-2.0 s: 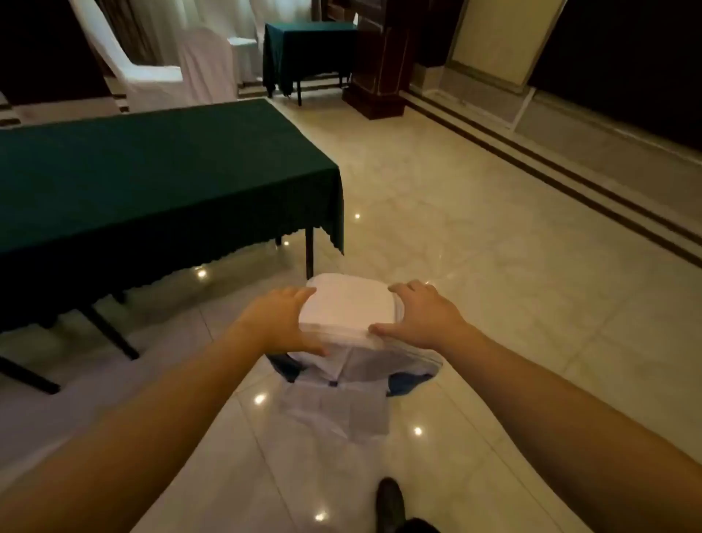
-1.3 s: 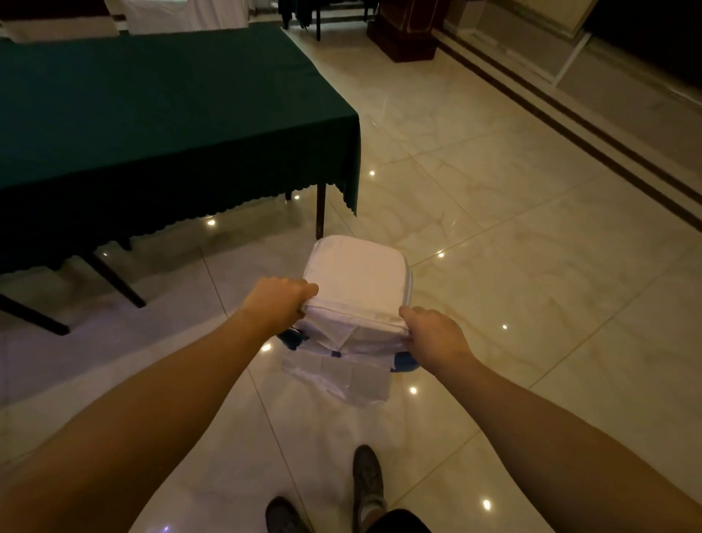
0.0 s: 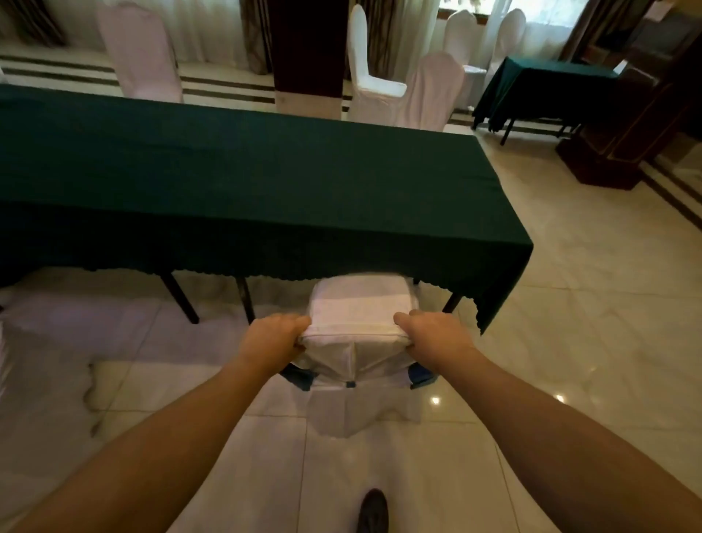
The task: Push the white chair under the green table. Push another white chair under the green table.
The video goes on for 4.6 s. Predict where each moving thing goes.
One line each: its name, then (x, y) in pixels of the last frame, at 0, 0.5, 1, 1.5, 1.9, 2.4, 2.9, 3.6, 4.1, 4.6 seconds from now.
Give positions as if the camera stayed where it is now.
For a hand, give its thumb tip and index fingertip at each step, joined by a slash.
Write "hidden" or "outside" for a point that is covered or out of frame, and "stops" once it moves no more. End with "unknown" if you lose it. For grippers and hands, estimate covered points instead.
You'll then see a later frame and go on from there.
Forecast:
white covered chair with blue sash: (356, 352) (375, 292) (362, 254) (374, 251) (371, 245) (353, 322) stops
white covered chair with blue sash: (38, 407) (38, 407) (38, 407) (38, 407) (38, 407) (38, 407) (38, 407) (38, 407) outside outside
left hand: (315, 353)/(308, 334) (341, 294)/(333, 276) (336, 255)/(340, 230) (343, 250)/(344, 231) (354, 245)/(337, 207) (237, 290)/(172, 263) outside unknown
right hand: (410, 357)/(400, 330) (418, 287)/(411, 267) (408, 250)/(407, 235) (413, 255)/(409, 235) (388, 244)/(384, 210) (277, 261)/(250, 218) outside outside outside outside

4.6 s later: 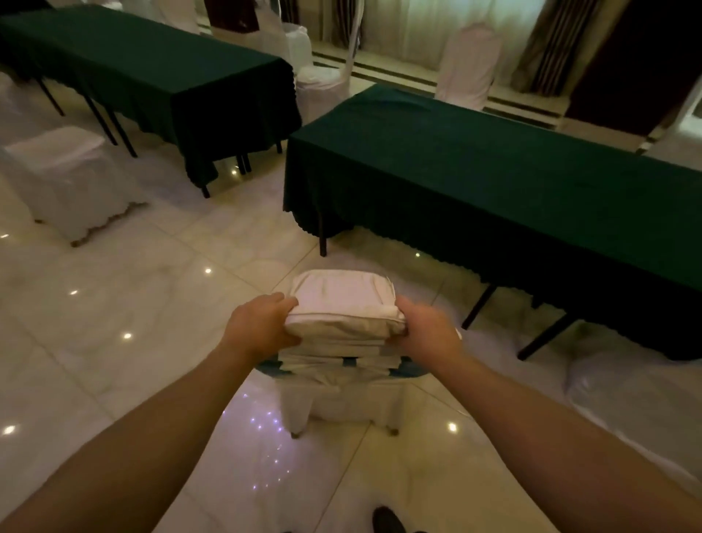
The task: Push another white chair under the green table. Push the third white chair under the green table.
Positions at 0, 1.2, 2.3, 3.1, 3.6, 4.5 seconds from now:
white covered chair with blue sash: (342, 346) (372, 253) (385, 200) (386, 184) (384, 174) (315, 129)
left hand: (299, 343)/(291, 319) (357, 197)/(359, 180) (373, 144)/(374, 133) (369, 149)/(368, 137) (371, 154)/(375, 127) (251, 105)/(232, 88)
right hand: (388, 339)/(394, 311) (415, 212)/(427, 197) (416, 168)/(428, 155) (413, 164)/(421, 151) (399, 155)/(421, 134) (274, 114)/(280, 89)

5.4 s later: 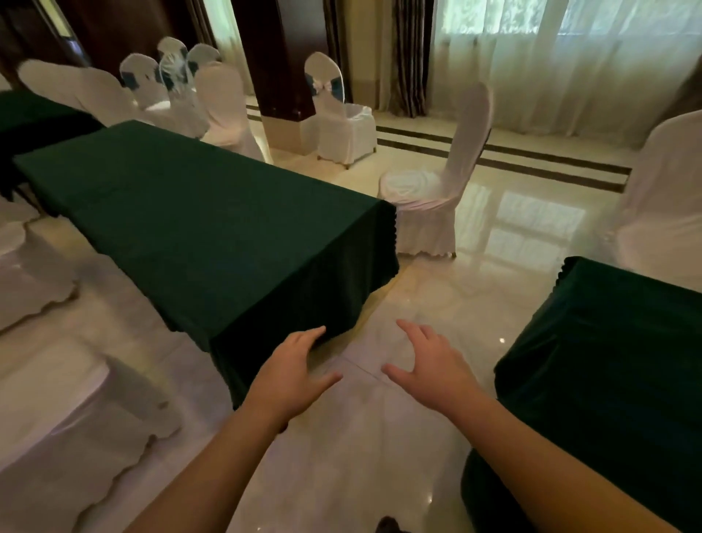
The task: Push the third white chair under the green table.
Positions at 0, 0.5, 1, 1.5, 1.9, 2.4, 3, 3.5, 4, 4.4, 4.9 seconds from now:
white covered chair with blue sash: (664, 214) (664, 214) (664, 214) (664, 214) (664, 214) (664, 214) (664, 214) (664, 214) (678, 218) (664, 237) (668, 241)
left hand: (344, 371)/(323, 320) (404, 225)/(394, 198) (454, 155)/(454, 139) (527, 127)/(526, 112) (559, 103)/(555, 90) (599, 75)/(601, 65) (678, 70)/(688, 62) outside outside outside outside
right hand: (382, 362)/(399, 317) (427, 230)/(446, 207) (466, 161)/(487, 147) (536, 135)/(557, 126) (569, 108)/(587, 100) (605, 79)/(624, 73) (686, 74)/outside outside outside (698, 117)/(687, 126) (693, 131)/(696, 130)

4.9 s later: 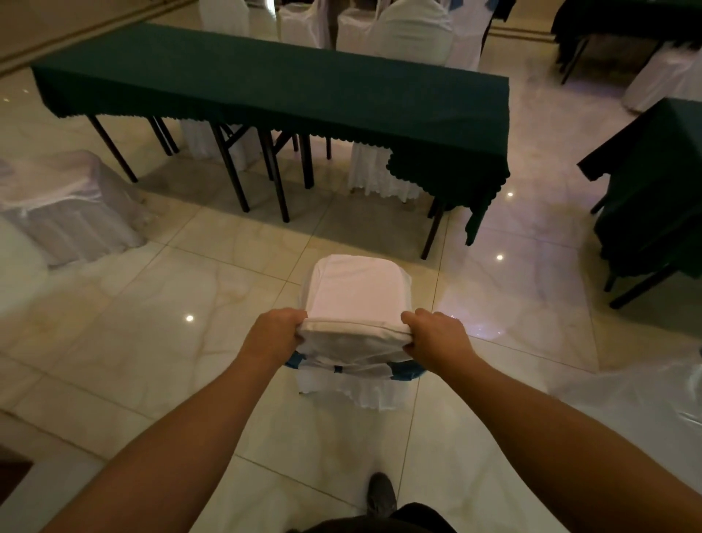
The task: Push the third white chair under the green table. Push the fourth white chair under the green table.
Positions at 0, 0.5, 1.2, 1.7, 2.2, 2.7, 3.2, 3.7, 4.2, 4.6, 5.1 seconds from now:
white covered chair with blue sash: (353, 332) (340, 320) (326, 269) (329, 232) (342, 201) (348, 192) (352, 192) (347, 193) (339, 188) stops
left hand: (297, 338)/(299, 333) (271, 318)/(266, 311) (233, 210)/(230, 205) (254, 161)/(250, 157) (290, 121)/(287, 118) (302, 107)/(298, 98) (311, 114)/(309, 98) (305, 124)/(305, 103) (296, 118)/(284, 95) (224, 106)/(195, 89) (40, 115)/outside
right hand: (401, 344)/(405, 327) (372, 307)/(367, 291) (312, 221)/(311, 203) (321, 165)/(321, 155) (346, 130)/(348, 122) (352, 119)/(356, 109) (363, 122)/(367, 113) (359, 131)/(364, 123) (315, 116)/(321, 91) (243, 105)/(236, 70) (79, 107)/(60, 71)

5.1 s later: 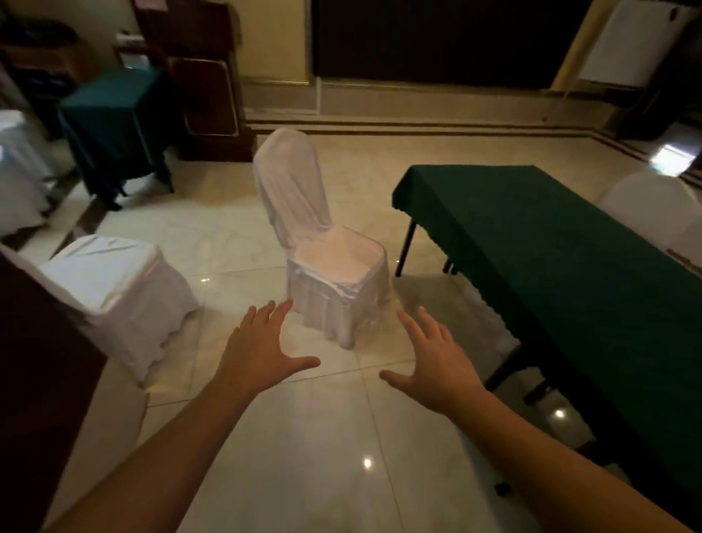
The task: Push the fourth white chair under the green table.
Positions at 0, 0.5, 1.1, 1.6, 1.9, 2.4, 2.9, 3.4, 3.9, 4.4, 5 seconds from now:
white covered chair with blue sash: (324, 247) (324, 247) (324, 247) (324, 247) (324, 247) (324, 247) (324, 247) (319, 249) (321, 255) (332, 260) (358, 272)
left hand: (323, 358)/(289, 296) (224, 256)/(196, 228) (201, 157)/(180, 137) (205, 110)/(202, 94) (240, 102)/(245, 85) (302, 105)/(317, 96) (304, 115)/(323, 126) (287, 141)/(299, 142) (301, 149)/(305, 147) (303, 151)/(310, 149) (326, 163)/(331, 160)
right hand: (377, 372)/(402, 306) (260, 256)/(279, 214) (229, 159)/(246, 133) (232, 119)/(252, 101) (259, 111)/(280, 98) (303, 111)/(325, 111) (297, 122)/(303, 132) (269, 143)/(274, 147) (272, 160)/(274, 157) (280, 165)/(279, 161) (305, 188)/(304, 182)

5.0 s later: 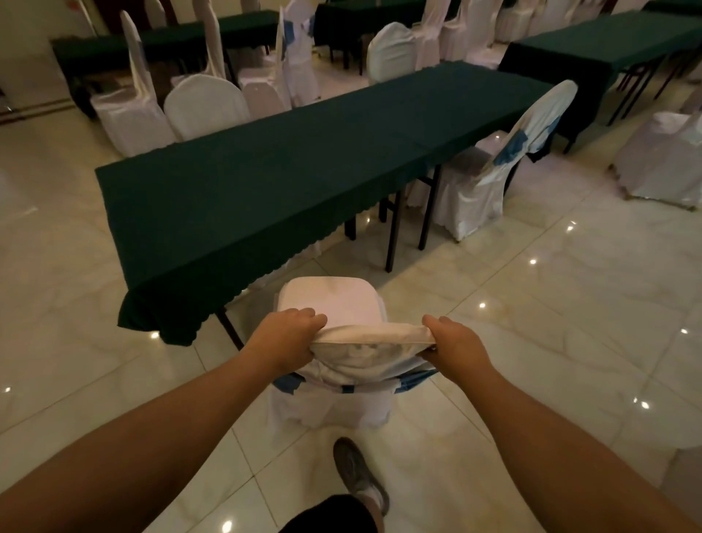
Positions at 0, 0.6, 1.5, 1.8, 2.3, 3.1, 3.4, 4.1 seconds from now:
white covered chair with blue sash: (346, 354) (341, 298) (327, 274) (323, 278) (322, 276) (323, 272) (330, 268) (328, 267)
left hand: (314, 356)/(317, 336) (315, 248)/(317, 233) (315, 211)/(309, 200) (305, 219)/(300, 205) (308, 219)/(298, 204) (302, 214)/(294, 207) (314, 207)/(307, 201) (309, 202)/(302, 198)
right hand: (418, 350)/(429, 340) (390, 237)/(392, 223) (362, 191)/(357, 178) (357, 202)/(352, 185) (356, 199)/(348, 185) (352, 189)/(348, 182) (362, 182)/(359, 175) (359, 181)/(355, 176)

